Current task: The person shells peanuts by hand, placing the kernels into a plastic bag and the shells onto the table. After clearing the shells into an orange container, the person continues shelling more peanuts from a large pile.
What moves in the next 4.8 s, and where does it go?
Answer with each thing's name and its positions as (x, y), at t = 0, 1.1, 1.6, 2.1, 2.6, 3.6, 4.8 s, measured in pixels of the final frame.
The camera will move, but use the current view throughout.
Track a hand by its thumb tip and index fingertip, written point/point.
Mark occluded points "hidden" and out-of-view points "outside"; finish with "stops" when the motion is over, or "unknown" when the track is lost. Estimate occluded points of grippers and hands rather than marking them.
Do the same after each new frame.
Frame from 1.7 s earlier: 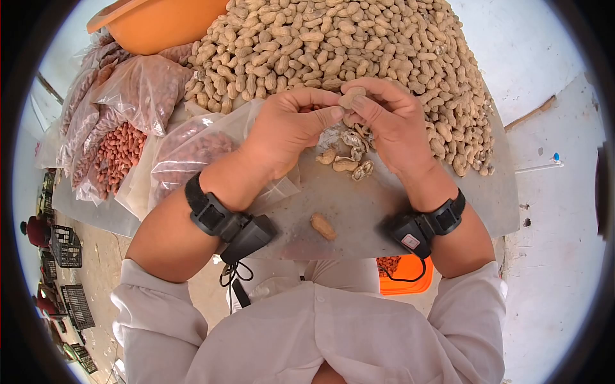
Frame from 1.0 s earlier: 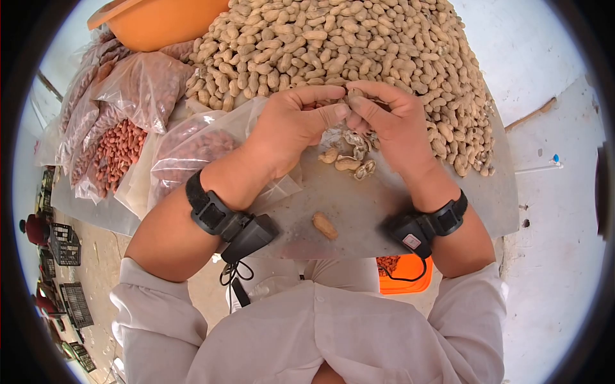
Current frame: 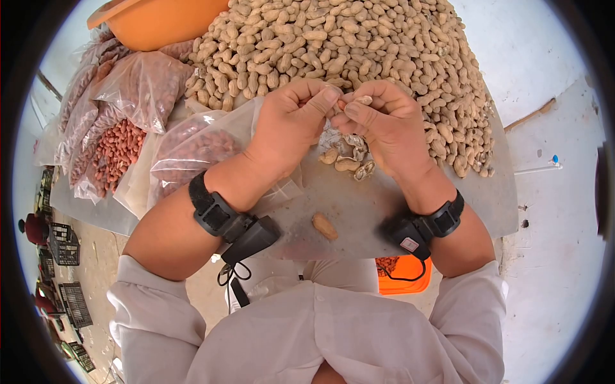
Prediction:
tan peanut pod: hidden hidden hidden hidden hidden (319, 130) (334, 92)
handful of red peanut kernels: hidden (320, 121) (297, 106) (296, 99) (292, 97) (284, 96) (302, 97)
left hand: (333, 91)/(340, 101) (329, 106)/(341, 106) (301, 70)/(317, 81) (294, 69)/(314, 79) (290, 69)/(313, 81) (291, 67)/(303, 72) (330, 97)/(335, 92)
right hand: (352, 104)/(352, 97) (360, 115)/(352, 102) (356, 131)/(356, 130) (345, 139)/(345, 137) (344, 142)/(343, 141) (330, 138)/(333, 130) (340, 101)/(332, 99)

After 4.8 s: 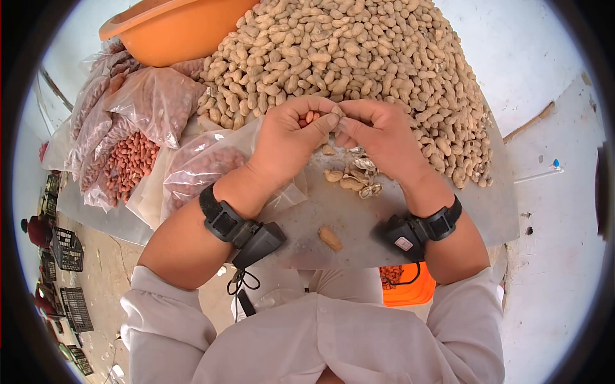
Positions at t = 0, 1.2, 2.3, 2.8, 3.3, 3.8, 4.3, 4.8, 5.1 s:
tan peanut pod: hidden hidden hidden hidden hidden hidden (332, 157) (340, 108) (340, 108)
handful of red peanut kernels: (308, 118) (314, 126) (304, 112) (310, 129) (313, 131) (293, 121) (298, 122) hidden hidden
left hand: (334, 118)/(338, 113) (334, 126)/(338, 121) (325, 105)/(336, 102) (312, 105)/(321, 117) (315, 109)/(326, 118) (301, 99)/(314, 97) (311, 99)/(318, 99) (333, 113)/(338, 107) (334, 112)/(339, 108)
right hand: (343, 121)/(336, 119) (348, 132)/(354, 135) (346, 112)/(339, 113) (338, 125)/(339, 115) (341, 125)/(343, 114) (367, 161)/(357, 156) (337, 161)/(337, 152) (349, 114)/(348, 105) (345, 117)/(342, 105)

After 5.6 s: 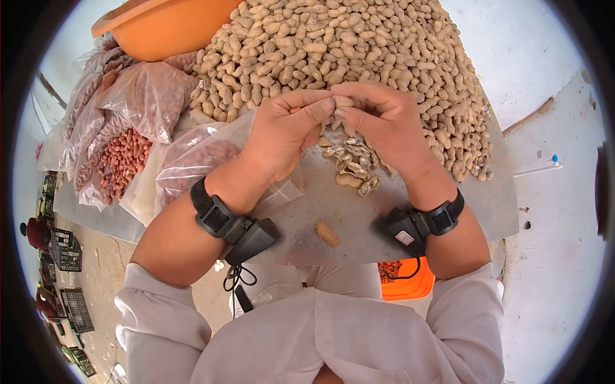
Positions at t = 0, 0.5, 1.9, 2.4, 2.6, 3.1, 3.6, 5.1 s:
tan peanut pod: hidden hidden hidden hidden hidden (313, 133) (315, 132) (330, 103)
handful of red peanut kernels: hidden (309, 114) hidden (311, 124) (310, 124) (275, 94) (284, 103) (301, 103)
left hand: (330, 103)/(338, 99) (340, 109)/(345, 94) (322, 97)/(331, 105) (314, 93)/(326, 107) (313, 94)/(321, 112) (278, 69)/(288, 76) (294, 72)/(297, 81) (327, 101)/(330, 97)
right hand: (342, 110)/(336, 95) (341, 110)/(343, 110) (337, 109)/(335, 100) (341, 112)/(332, 98) (342, 113)/(335, 100) (342, 158)/(335, 151) (329, 138)/(317, 125) (334, 112)/(334, 106)

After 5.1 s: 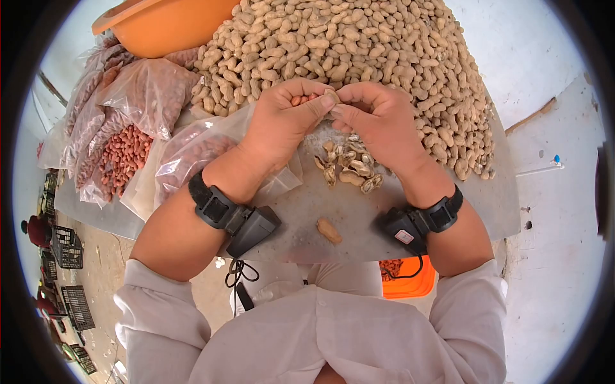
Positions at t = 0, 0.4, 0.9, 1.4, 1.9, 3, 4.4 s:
tan peanut pod: hidden hidden hidden hidden hidden (339, 118) (337, 97)
handful of red peanut kernels: (303, 99) (300, 100) (296, 100) (309, 118) (310, 121) (279, 98) hidden
left hand: (330, 97)/(332, 94) (328, 96)/(331, 96) (323, 84)/(335, 87) (315, 97)/(316, 107) (316, 99)/(316, 112) (278, 67)/(305, 68) (332, 99)/(336, 100)
right hand: (336, 109)/(336, 103) (338, 105)/(333, 105) (347, 91)/(337, 89) (334, 109)/(331, 97) (339, 107)/(337, 95) (352, 122)/(344, 113) (345, 104)/(339, 95)

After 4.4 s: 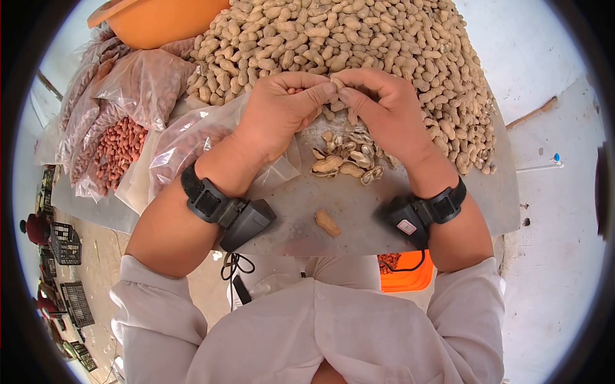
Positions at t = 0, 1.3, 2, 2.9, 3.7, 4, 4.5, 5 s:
tan peanut pod: (337, 85) (334, 87) (331, 80) (337, 88) (335, 85) (335, 85) (336, 84) (355, 73)
handful of red peanut kernels: hidden (298, 93) hidden hidden (296, 96) (308, 114) (307, 111) (305, 106)
left hand: (333, 87)/(337, 89) (331, 92)/(333, 94) (330, 82)/(332, 91) (334, 91)/(333, 104) (331, 90)/(338, 97) (324, 83)/(335, 91) (318, 78)/(331, 85) (314, 78)/(316, 91)
right hand: (346, 93)/(339, 84) (342, 100)/(344, 94) (344, 97)/(339, 90) (343, 104)/(330, 83) (343, 96)/(332, 74) (345, 94)/(332, 69) (351, 91)/(336, 65) (361, 84)/(348, 55)

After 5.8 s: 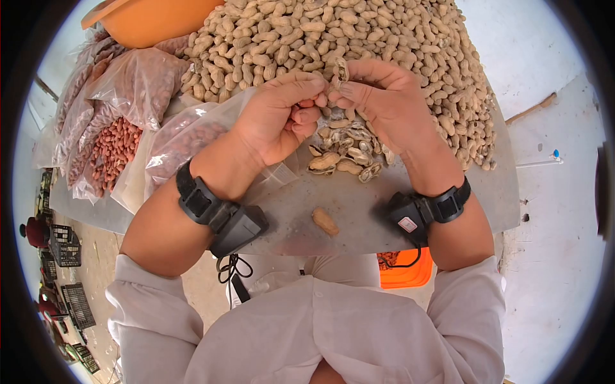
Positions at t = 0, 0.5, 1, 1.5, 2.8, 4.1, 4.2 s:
tan peanut pod: (341, 73) (333, 81) (340, 76) (363, 59) hidden hidden hidden
handful of red peanut kernels: (302, 107) (294, 93) (292, 88) hidden (274, 88) (279, 85) (280, 85)
left hand: (315, 75)/(321, 85) (330, 94)/(332, 96) (326, 84)/(329, 91) (326, 84)/(329, 92) (262, 51)/(292, 62) (278, 48)/(286, 64) (278, 48)/(286, 65)
right hand: (346, 88)/(338, 78) (340, 94)/(337, 88) (341, 87)/(334, 86) (361, 74)/(354, 70) (316, 135)/(311, 129) (322, 115)/(315, 108) (322, 120)/(317, 114)

